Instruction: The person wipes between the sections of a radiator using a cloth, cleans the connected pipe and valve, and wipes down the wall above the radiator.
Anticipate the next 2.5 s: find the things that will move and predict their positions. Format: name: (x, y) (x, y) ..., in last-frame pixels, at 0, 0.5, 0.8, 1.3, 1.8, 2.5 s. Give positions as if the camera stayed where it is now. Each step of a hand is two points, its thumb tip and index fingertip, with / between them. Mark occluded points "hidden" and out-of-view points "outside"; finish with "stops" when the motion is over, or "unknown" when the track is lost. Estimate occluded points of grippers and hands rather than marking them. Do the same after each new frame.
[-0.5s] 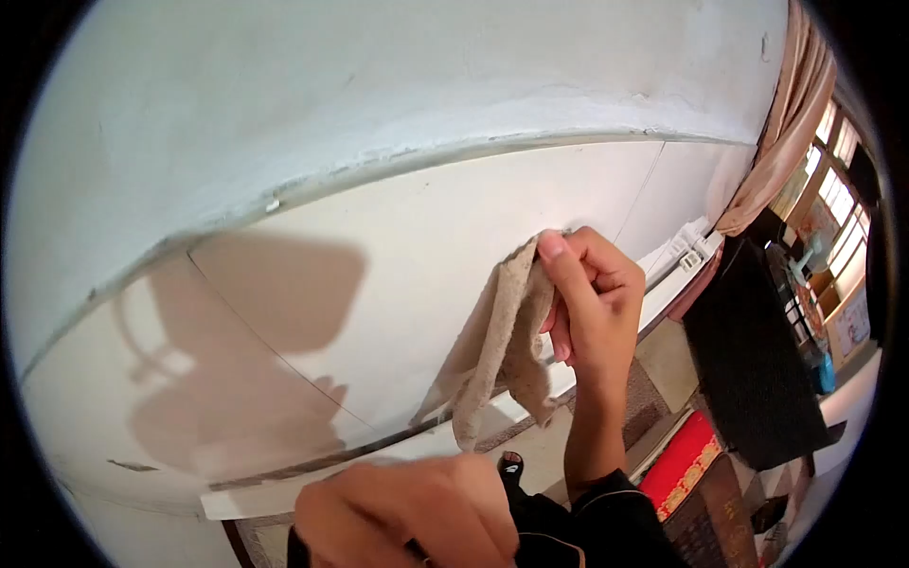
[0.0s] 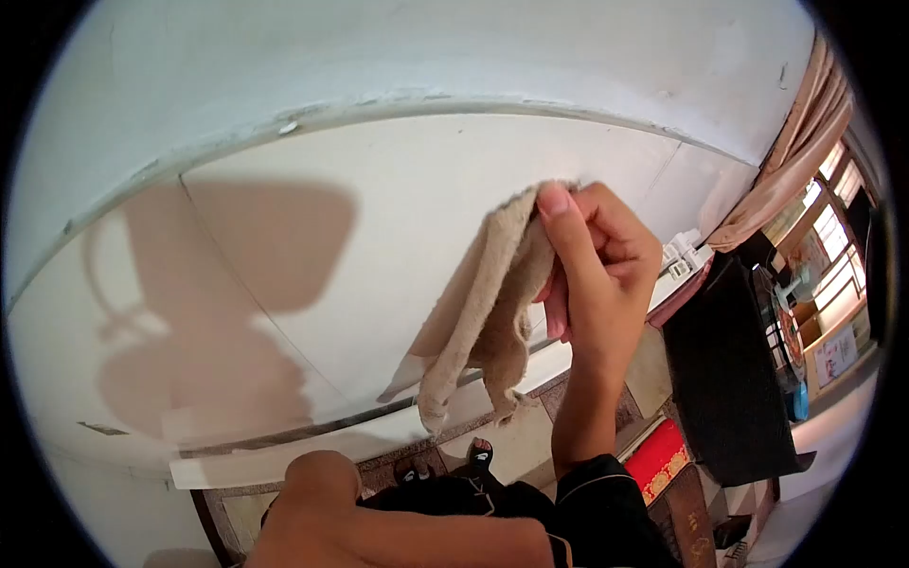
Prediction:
beige cloth: (494, 294) (480, 324) (563, 285) (513, 296) (518, 276) (477, 331)
right hand: (558, 192)/(547, 239) (580, 197)/(562, 227) (641, 155)/(623, 185) (629, 144)/(609, 172) (602, 135)/(585, 181) (517, 184)/(503, 237)

